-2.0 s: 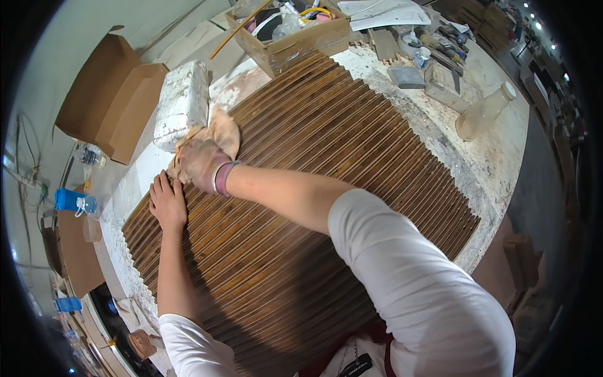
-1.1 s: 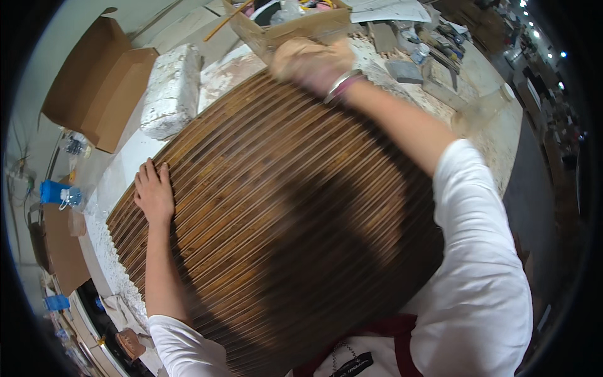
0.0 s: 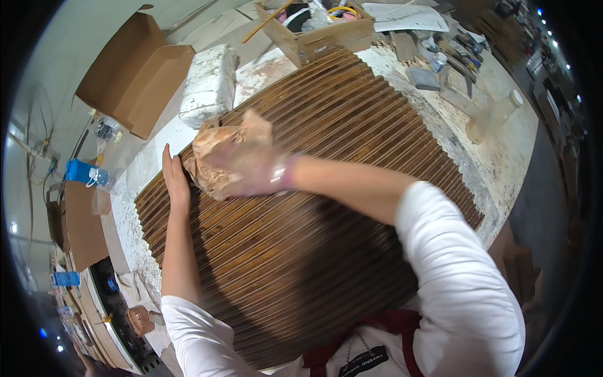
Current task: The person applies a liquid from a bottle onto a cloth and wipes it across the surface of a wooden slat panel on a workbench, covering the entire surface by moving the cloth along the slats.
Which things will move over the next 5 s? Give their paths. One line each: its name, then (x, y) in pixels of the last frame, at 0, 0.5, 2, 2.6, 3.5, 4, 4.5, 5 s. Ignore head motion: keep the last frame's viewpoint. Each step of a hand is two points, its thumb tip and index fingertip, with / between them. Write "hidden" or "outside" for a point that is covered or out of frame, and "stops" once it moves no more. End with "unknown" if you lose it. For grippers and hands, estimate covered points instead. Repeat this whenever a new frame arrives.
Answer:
stained beige cloth: (224, 151) (195, 170) (175, 211) (209, 165) (168, 206) (168, 181) (141, 197) (164, 208)
left hand: (182, 155)/(175, 143) (197, 184)/(188, 172) (170, 222)/(161, 211) (206, 175)/(196, 157) (171, 208)/(166, 199) (168, 178)/(163, 177) (137, 199)/(133, 194) (167, 217)/(160, 205)
right hand: (233, 178)/(218, 149) (297, 97)/(297, 75) (294, 91)/(291, 72) (292, 93)/(291, 73) (289, 93)/(288, 72) stops

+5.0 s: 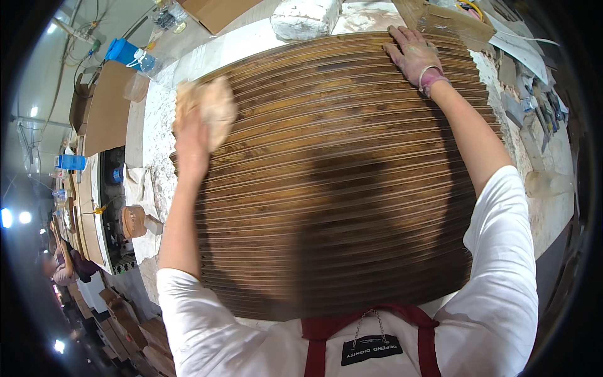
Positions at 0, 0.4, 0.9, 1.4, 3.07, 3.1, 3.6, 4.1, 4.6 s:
stained beige cloth: (209, 109) (341, 117) (258, 130) (290, 178) (515, 150) (512, 148) (504, 139) (520, 172) (520, 198)
left hand: (210, 121)/(205, 105) (322, 137)/(321, 108) (252, 158)/(242, 141) (281, 197)/(274, 179) (166, 212)/(166, 202) (172, 203)/(175, 195) (181, 198)/(177, 189) (296, 317)/(290, 295) (302, 309)/(297, 291)
right hand: (388, 45)/(393, 27) (376, 124)/(365, 91) (376, 118)/(365, 88) (362, 159)/(353, 125) (517, 146)/(514, 139) (516, 148)/(513, 141) (509, 149)/(512, 136) (517, 194)/(526, 168) (462, 263)/(465, 244)

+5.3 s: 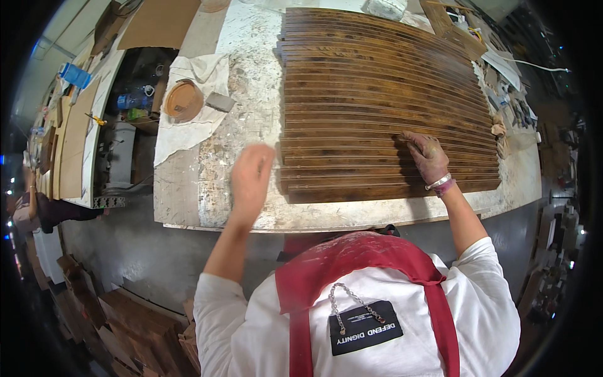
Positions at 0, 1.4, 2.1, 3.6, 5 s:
stained beige cloth: (499, 135) (491, 169) (523, 205) (514, 197) (494, 187)
clear plastic bottle with white cap: (522, 141) (522, 141) (522, 141) (522, 155) (522, 143)
left hand: (273, 157)/(272, 153) (470, 140)/(464, 128) (521, 140)/(521, 128) (522, 164)/(527, 170) (499, 146)/(502, 131)
right hand: (410, 147)/(406, 134) (512, 188)/(509, 181) (534, 202)/(530, 193) (516, 188)/(516, 181) (508, 193)/(503, 183)

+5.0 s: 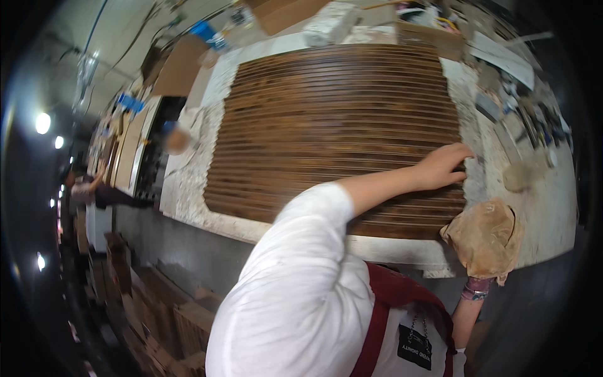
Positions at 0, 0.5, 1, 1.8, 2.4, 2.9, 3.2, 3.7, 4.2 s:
stained beige cloth: (484, 238) (296, 107) (217, 153) (245, 136) (223, 135) (213, 143) (218, 140) (253, 126) (285, 135)
left hand: (464, 177)/(471, 153) (280, 181)/(274, 159) (308, 153)/(306, 133) (310, 165)/(305, 139) (312, 154)/(308, 130) (310, 153)/(305, 130) (308, 155)/(302, 133) (228, 147)/(229, 136) (233, 147)/(235, 139)
right hand: (500, 249)/(501, 233) (304, 98)/(308, 87) (214, 145)/(211, 144) (246, 145)/(245, 125) (224, 155)/(209, 151) (218, 149)/(210, 146) (221, 143)/(212, 141) (252, 118)/(250, 103) (271, 145)/(271, 142)

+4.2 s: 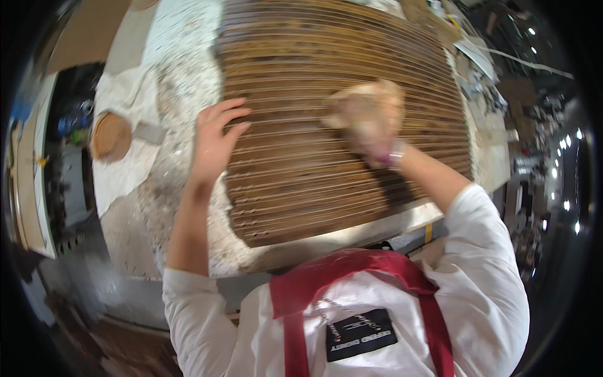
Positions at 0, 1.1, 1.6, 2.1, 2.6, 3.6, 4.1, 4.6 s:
stained beige cloth: (367, 108) (286, 102) (378, 97) (294, 97) (398, 87) (453, 100) (449, 101) (452, 85)
left hand: (243, 126)/(245, 111) (219, 130)/(217, 124) (230, 132)/(221, 115) (229, 134)/(219, 116) (177, 58)/(181, 58) (214, 95)/(199, 75) (286, 90)/(278, 60) unknown
right hand: (335, 121)/(329, 115) (259, 129)/(253, 117) (378, 111)/(371, 95) (279, 117)/(272, 99) (404, 95)/(401, 71) (427, 100)/(430, 83) (436, 105)/(435, 96) (446, 87)/(442, 81)

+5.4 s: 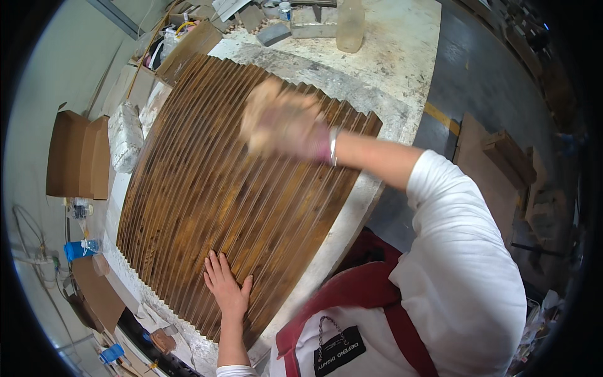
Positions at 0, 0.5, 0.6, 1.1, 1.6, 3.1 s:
stained beige cloth: (275, 113) (288, 186) (293, 160) (343, 65) (348, 63) (348, 63)
right hand: (276, 113)/(279, 122) (295, 149)/(296, 141) (281, 164)/(271, 154) (359, 77)/(352, 57) (366, 86)/(361, 74) (164, 337)/(163, 329)

